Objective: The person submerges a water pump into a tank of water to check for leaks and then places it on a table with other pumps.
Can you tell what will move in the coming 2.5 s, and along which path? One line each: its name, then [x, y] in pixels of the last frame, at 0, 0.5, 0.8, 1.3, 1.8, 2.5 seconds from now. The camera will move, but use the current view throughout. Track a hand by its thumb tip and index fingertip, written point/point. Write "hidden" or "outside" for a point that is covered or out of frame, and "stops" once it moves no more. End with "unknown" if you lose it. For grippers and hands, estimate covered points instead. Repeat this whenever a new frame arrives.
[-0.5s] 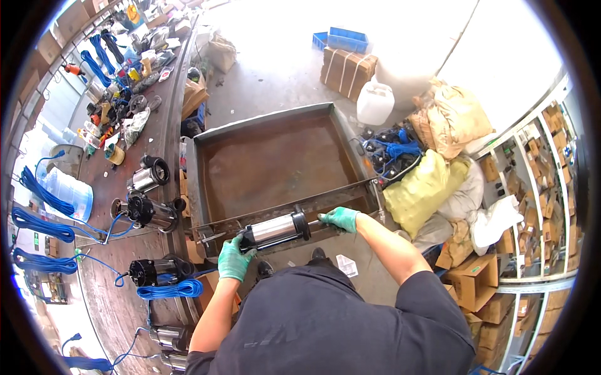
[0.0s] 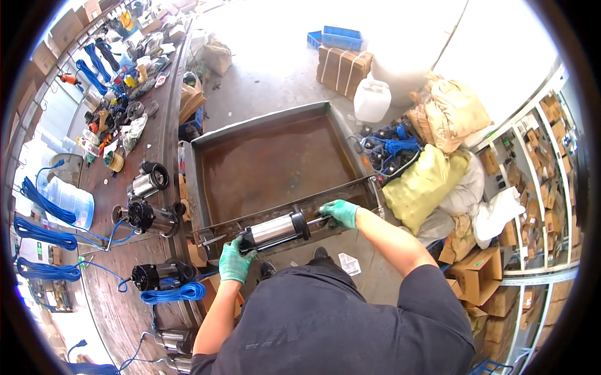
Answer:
steel and black water pump with blue cable: [274, 231] [274, 231] [273, 232] [278, 230] [281, 231] [317, 210]
metal air nozzle: [320, 219] [317, 221] [317, 221] [323, 218] [344, 202] [368, 198]
left hand: [255, 253]/[241, 238] [255, 253]/[241, 239] [255, 253]/[240, 238] [255, 252]/[241, 235] [233, 268]/[234, 268] [276, 233]/[274, 235]
right hand: [319, 211]/[316, 213] [326, 223]/[325, 219] [318, 216]/[313, 211] [328, 225]/[317, 213] [347, 208]/[350, 204] [362, 200]/[365, 195]

